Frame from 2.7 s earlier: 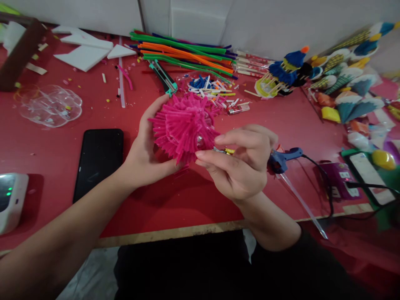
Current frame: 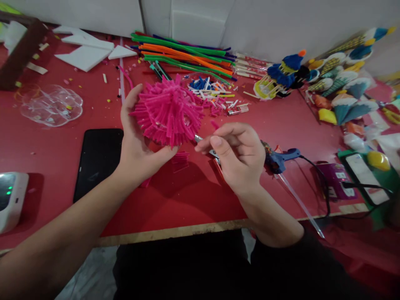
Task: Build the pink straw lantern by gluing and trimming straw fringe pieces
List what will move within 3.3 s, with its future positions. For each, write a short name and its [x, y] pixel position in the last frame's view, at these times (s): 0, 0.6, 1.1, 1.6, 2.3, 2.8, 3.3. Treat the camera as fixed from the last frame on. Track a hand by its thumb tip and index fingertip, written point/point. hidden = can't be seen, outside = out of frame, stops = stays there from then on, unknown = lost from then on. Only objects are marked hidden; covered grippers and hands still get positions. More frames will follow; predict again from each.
pink straw lantern: [168, 112] [175, 117] [181, 123] [181, 125] [183, 126] stops
short pink straw piece: [214, 127] [221, 127] [206, 139] [202, 142] [205, 142] [204, 143] [202, 144]
left hand: [182, 173]/[144, 93] [187, 174]/[156, 96] [185, 174]/[161, 99] [186, 175]/[164, 100] [185, 177]/[163, 101] [185, 181]/[162, 100] [184, 184]/[164, 102]
right hand: [214, 138]/[219, 136] [224, 144]/[226, 136] [209, 152]/[202, 152] [207, 150]/[206, 154] [209, 149]/[210, 157] [208, 149]/[209, 158] [210, 156]/[206, 149]

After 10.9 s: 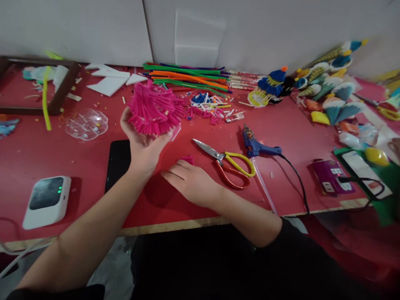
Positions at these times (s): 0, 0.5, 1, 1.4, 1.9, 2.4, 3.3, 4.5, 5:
pink straw lantern: [156, 110] [159, 115] [160, 116] [163, 116] [170, 121] [175, 125] [186, 133] stops
short pink straw piece: hidden hidden hidden hidden [206, 142] [198, 151] [199, 145] [196, 147] [196, 148]
left hand: [173, 135]/[133, 109] [174, 140]/[137, 114] [175, 140]/[138, 113] [178, 143]/[141, 114] [182, 150]/[147, 114] [186, 156]/[156, 116] [193, 171]/[172, 119] [193, 166]/[172, 119] [193, 171]/[173, 120]
right hand: [168, 180]/[164, 179] [184, 169]/[175, 172] [187, 162]/[177, 162] [198, 150]/[194, 158] [205, 153]/[206, 145] [200, 162]/[194, 163] [201, 152]/[206, 158] [206, 152]/[202, 154] [204, 156]/[201, 162]

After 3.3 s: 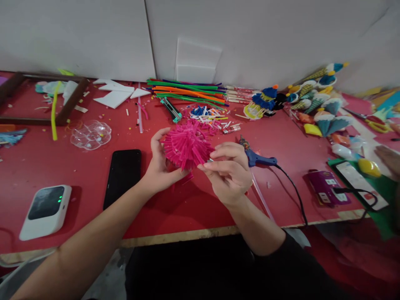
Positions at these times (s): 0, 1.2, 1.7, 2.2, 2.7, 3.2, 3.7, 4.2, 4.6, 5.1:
pink straw lantern: [187, 145] [188, 145] [187, 145] [189, 146] [188, 145] [189, 146] [193, 156] [195, 158] [193, 155] [184, 149]
left hand: [193, 181]/[174, 132] [193, 176]/[174, 132] [193, 181]/[175, 133] [194, 182]/[178, 133] [193, 182]/[177, 133] [194, 183]/[177, 133] [193, 187]/[177, 142] [193, 186]/[182, 143] [195, 186]/[177, 141] [194, 182]/[157, 132]
right hand: [201, 163]/[205, 169] [206, 163]/[202, 166] [203, 167]/[200, 173] [201, 166]/[201, 174] [194, 178]/[194, 154] [194, 180]/[198, 149] [204, 178]/[201, 157] [207, 167]/[203, 163] [210, 172]/[203, 159] [190, 190]/[209, 151]

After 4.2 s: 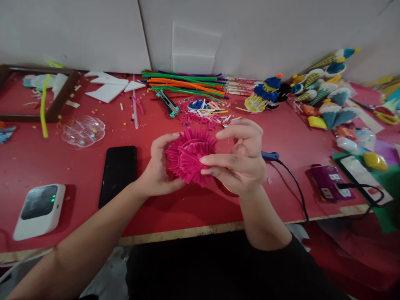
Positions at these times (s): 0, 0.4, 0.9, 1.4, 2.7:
pink straw lantern: [191, 155] [189, 152] [179, 146] [176, 149] [158, 141]
left hand: [190, 183]/[176, 139] [192, 183]/[171, 137] [190, 180]/[148, 127] [166, 166]/[165, 150] [116, 130]/[145, 130]
right hand: [203, 164]/[198, 161] [206, 170]/[198, 156] [185, 189]/[206, 147] [189, 169]/[191, 154] [257, 173]/[252, 168]

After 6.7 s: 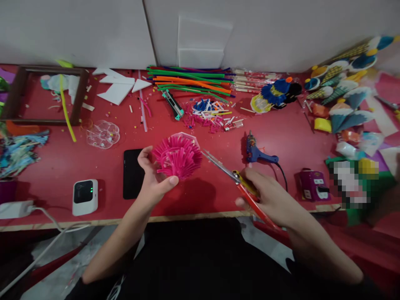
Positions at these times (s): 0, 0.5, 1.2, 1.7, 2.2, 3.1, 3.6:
pink straw lantern: [177, 156] [182, 161] [182, 161] [181, 162] [180, 161] [182, 164] [184, 167]
scissors with yellow and red handles: [238, 178] [228, 182] [228, 183] [228, 183] [228, 184] [229, 185] [227, 187]
left hand: [176, 179]/[153, 151] [184, 179]/[159, 154] [185, 177]/[160, 155] [184, 177]/[159, 155] [183, 176]/[158, 155] [187, 185]/[163, 151] [186, 187]/[165, 151]
right hand: [229, 198]/[245, 190] [221, 203]/[240, 197] [221, 203]/[244, 198] [220, 201]/[246, 200] [219, 199]/[246, 198] [222, 201]/[240, 197] [220, 202]/[242, 198]

